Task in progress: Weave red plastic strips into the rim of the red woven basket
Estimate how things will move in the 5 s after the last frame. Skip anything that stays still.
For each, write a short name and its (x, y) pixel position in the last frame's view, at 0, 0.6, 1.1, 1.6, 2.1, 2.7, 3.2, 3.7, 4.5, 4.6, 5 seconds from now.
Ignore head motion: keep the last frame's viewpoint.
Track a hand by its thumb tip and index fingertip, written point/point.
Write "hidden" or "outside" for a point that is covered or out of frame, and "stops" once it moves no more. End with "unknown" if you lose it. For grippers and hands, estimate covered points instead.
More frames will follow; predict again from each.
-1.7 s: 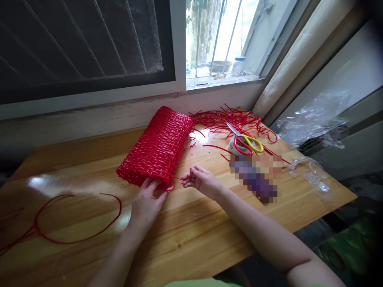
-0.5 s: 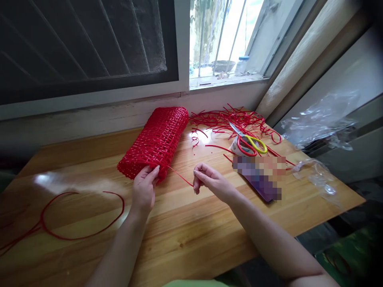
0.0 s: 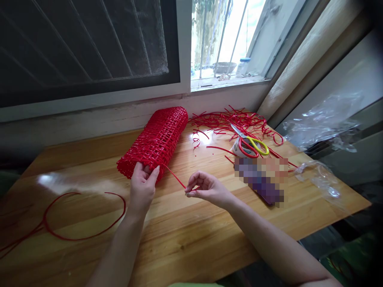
red woven basket: (154, 143) (160, 146) (160, 147) (161, 147) (162, 148) stops
short red plastic strip: (175, 177) (178, 184) (176, 189) (187, 173) (195, 173) (172, 184) (165, 186) (167, 191) (172, 186) (172, 186) (168, 186)
left hand: (162, 166)/(155, 156) (174, 172)/(166, 168) (167, 170)/(161, 174) (166, 173)/(162, 171) (175, 187)/(173, 178) (170, 185)/(163, 177) (153, 180)/(158, 178) (163, 181)/(163, 184) (164, 180)/(166, 181) (164, 180)/(166, 180) (162, 184)/(164, 182)
right hand: (191, 194)/(192, 184) (186, 202)/(189, 193) (189, 221)/(175, 205) (188, 173)/(181, 167) (178, 180)/(177, 181) (174, 186)/(178, 187) (172, 188)/(172, 181) (176, 188)/(175, 178) (171, 186)/(177, 176) stops

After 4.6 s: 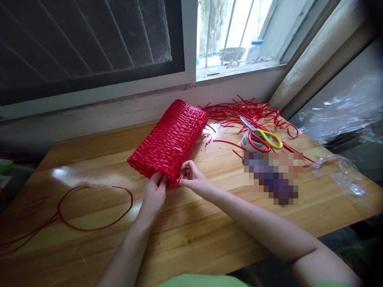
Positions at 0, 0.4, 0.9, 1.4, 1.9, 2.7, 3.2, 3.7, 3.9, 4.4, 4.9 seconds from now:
short red plastic strip: (177, 181) (173, 181) (173, 182) (172, 183) (171, 177) (174, 174) (180, 182) (185, 166) (193, 159) stops
left hand: (169, 175)/(171, 175) (167, 179)/(169, 177) (167, 179)/(171, 176) (166, 178)/(170, 179) (163, 174)/(169, 175) (167, 173)/(169, 173) (174, 172)/(173, 175) (178, 172)/(178, 169) (178, 172)/(179, 170) (182, 177)/(177, 175) (179, 174)/(175, 174)
right hand: (177, 181)/(183, 170) (177, 180)/(183, 173) (178, 180)/(178, 171) (182, 179)/(176, 171) (181, 180)/(175, 166) (182, 169)/(180, 171) (181, 169)/(183, 174) (190, 159)/(190, 165) (200, 154)/(199, 159) (198, 155)/(197, 161) (201, 158)/(202, 161)

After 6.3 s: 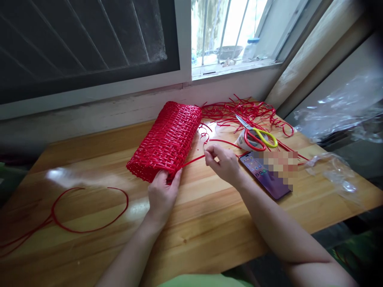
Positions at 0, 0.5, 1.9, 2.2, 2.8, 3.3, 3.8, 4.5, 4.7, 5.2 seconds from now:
short red plastic strip: (194, 160) (196, 158) (200, 186) (199, 179) (192, 192) (188, 196) (187, 196) (181, 181) (180, 180) (180, 177)
left hand: (180, 173)/(174, 174) (187, 178)/(174, 177) (183, 180)/(185, 177) (179, 178)/(179, 175) (184, 180)/(180, 179) (180, 177)/(177, 181) (178, 178)/(175, 177) (172, 188)/(172, 190) (170, 182)/(168, 185) (176, 175)/(174, 176)
right hand: (206, 154)/(207, 157) (206, 151)/(206, 154) (202, 182)/(196, 188) (204, 181)/(198, 179) (190, 191)/(190, 187) (188, 195)/(187, 191) (191, 197)/(186, 189) (187, 183)/(186, 177) (189, 176)/(191, 170) (185, 174)/(188, 173)

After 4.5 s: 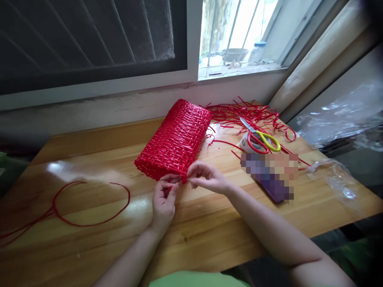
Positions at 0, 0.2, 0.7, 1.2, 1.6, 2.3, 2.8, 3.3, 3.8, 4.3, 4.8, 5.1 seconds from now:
red woven basket: (175, 141) (175, 142) (175, 143) (180, 142) (183, 141) (183, 138) stops
short red plastic strip: (185, 179) (183, 178) (183, 175) (198, 184) hidden hidden hidden hidden hidden hidden hidden hidden
left hand: (175, 186)/(175, 188) (174, 180)/(171, 183) (179, 173)/(177, 174) (193, 174)/(192, 170) (198, 169)/(198, 166) (199, 171)/(201, 167) (194, 171)/(199, 170) (201, 177)/(203, 174) (199, 172)/(201, 172) (200, 172)/(203, 170) (205, 175)/(207, 175) (202, 169)/(204, 169)
right hand: (191, 182)/(189, 176) (192, 175)/(194, 169) (189, 173)/(191, 172) (198, 183)/(201, 174) (207, 178)/(202, 178) (206, 175)/(201, 174) (206, 175)/(205, 180) (206, 174)/(201, 174) (207, 174)/(204, 171) (206, 171)/(209, 169) stops

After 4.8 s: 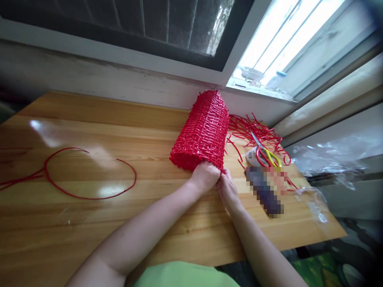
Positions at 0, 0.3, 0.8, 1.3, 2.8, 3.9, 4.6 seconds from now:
red woven basket: (202, 133) (205, 131) (226, 130) (248, 129) (270, 129) (213, 126) (218, 119)
left hand: (216, 174)/(216, 175) (214, 168)/(214, 169) (210, 162)/(212, 163) (209, 159)/(207, 161) (215, 168)/(210, 163) (222, 164)/(229, 148) (235, 144)/(250, 130)

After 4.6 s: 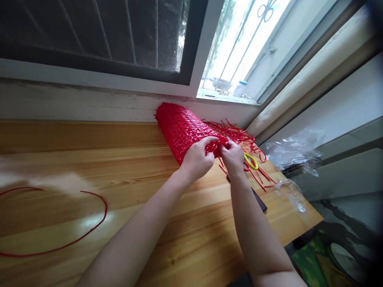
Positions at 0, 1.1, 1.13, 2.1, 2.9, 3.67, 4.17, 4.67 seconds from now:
red woven basket: (187, 133) (181, 142) (181, 141) (166, 144) (176, 141) stops
long red plastic strip: hidden hidden hidden (214, 138) (195, 161) (195, 180) (188, 201) (178, 234)
left hand: (208, 154)/(219, 139) (190, 181)/(193, 160) (190, 181)/(192, 160) (165, 178)/(163, 172) unknown
right hand: (218, 142)/(219, 148) (198, 159)/(200, 162) (196, 160)/(198, 163) (211, 142)/(210, 144) (180, 188)/(176, 186) (207, 158)/(204, 162) (213, 150)/(215, 153) (216, 157)/(214, 161)

